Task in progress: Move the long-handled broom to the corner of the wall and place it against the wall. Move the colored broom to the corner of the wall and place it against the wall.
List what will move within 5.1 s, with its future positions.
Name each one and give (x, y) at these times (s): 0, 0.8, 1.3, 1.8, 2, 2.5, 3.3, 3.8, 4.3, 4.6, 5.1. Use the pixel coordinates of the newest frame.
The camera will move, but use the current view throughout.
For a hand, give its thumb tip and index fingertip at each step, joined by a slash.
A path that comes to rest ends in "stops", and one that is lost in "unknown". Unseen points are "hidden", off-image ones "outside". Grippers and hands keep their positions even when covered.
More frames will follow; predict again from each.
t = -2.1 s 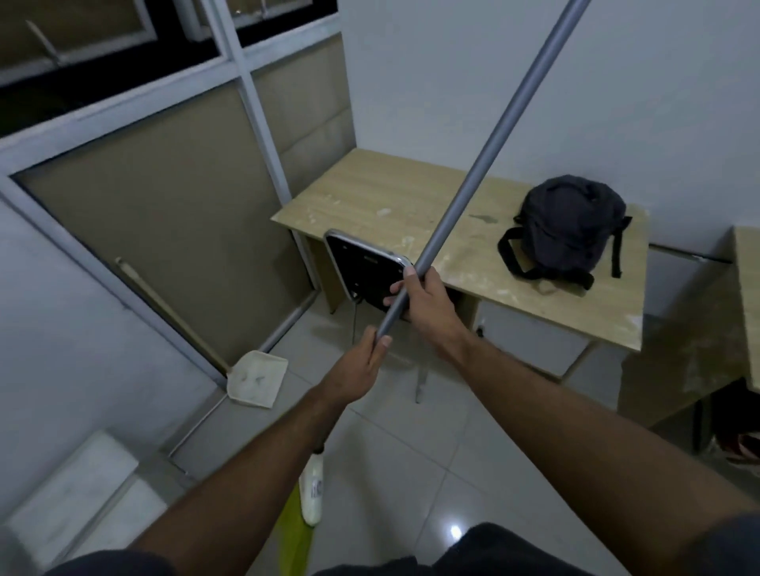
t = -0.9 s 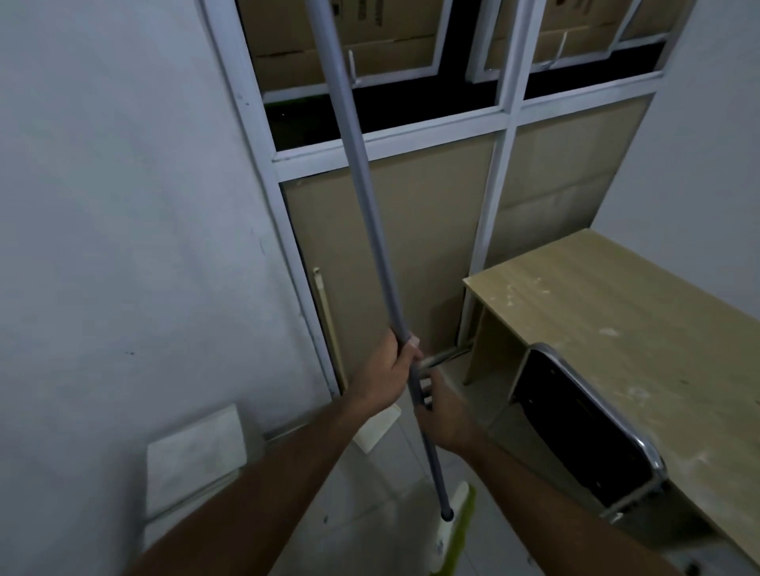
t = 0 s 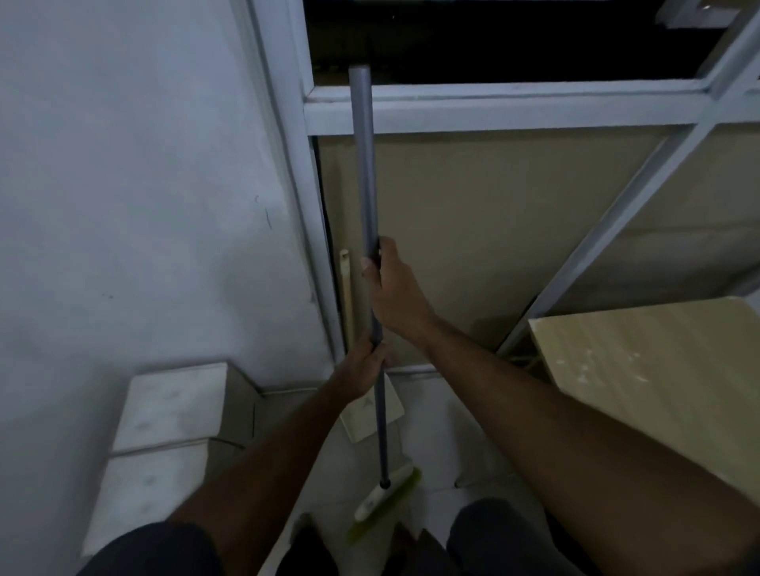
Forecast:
long gray-handled broom with green bristles: (376, 327) (343, 306) (334, 294) stops
left hand: (389, 339)/(387, 360) (347, 310)/(350, 309) (338, 287)/(333, 295) (324, 307)/(300, 287) (304, 329)/(275, 304) (154, 503)/(100, 468) unknown
right hand: (366, 259)/(367, 255) (327, 268)/(332, 269) (317, 261)/(326, 260) (323, 291)/(337, 273) (307, 319)/(317, 291) (154, 478)/(170, 422) outside unknown

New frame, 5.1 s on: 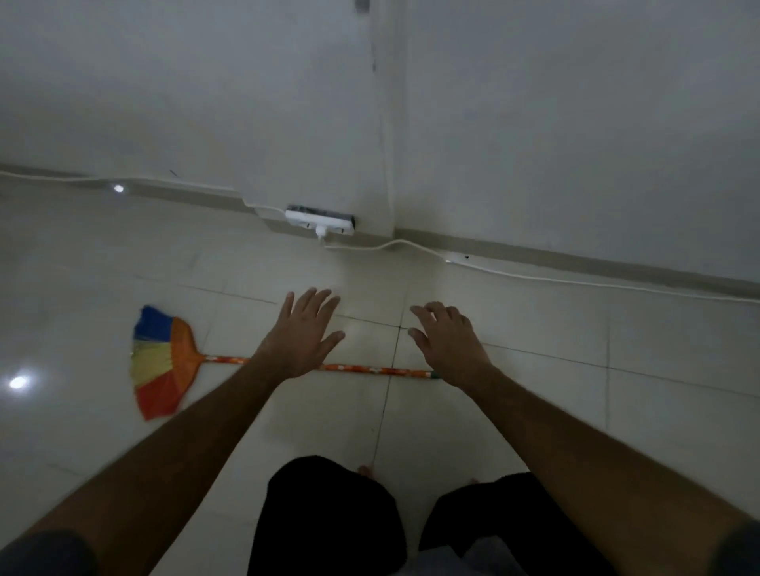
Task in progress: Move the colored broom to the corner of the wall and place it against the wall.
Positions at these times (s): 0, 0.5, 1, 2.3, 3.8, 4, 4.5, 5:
orange-handled broom with multicolored bristles: (243, 361) (243, 361) (279, 364) (323, 331) hidden hidden hidden hidden
left hand: (343, 331)/(334, 298) (346, 361)/(342, 342) (355, 375)/(353, 362) (470, 307)/(445, 309) unknown
right hand: (412, 329)/(416, 309) (382, 365)/(385, 350) (379, 373)/(382, 361) (520, 283)/(547, 276) unknown

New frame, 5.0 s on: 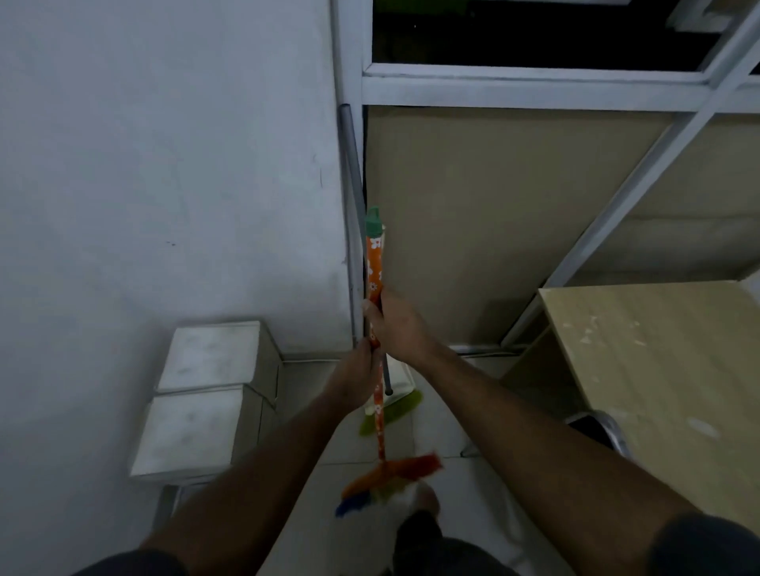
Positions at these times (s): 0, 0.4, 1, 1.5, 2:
orange-handled broom with multicolored bristles: (379, 380) (395, 324) (401, 304) (397, 295) (392, 298)
left hand: (384, 344)/(387, 352) (392, 313)/(394, 318) (390, 295)/(393, 299) (385, 290)/(372, 283) (382, 284)/(372, 276)
right hand: (365, 299)/(369, 304) (379, 274)/(382, 280) (385, 268)/(388, 274) (376, 257)/(380, 264) (371, 256)/(373, 265)

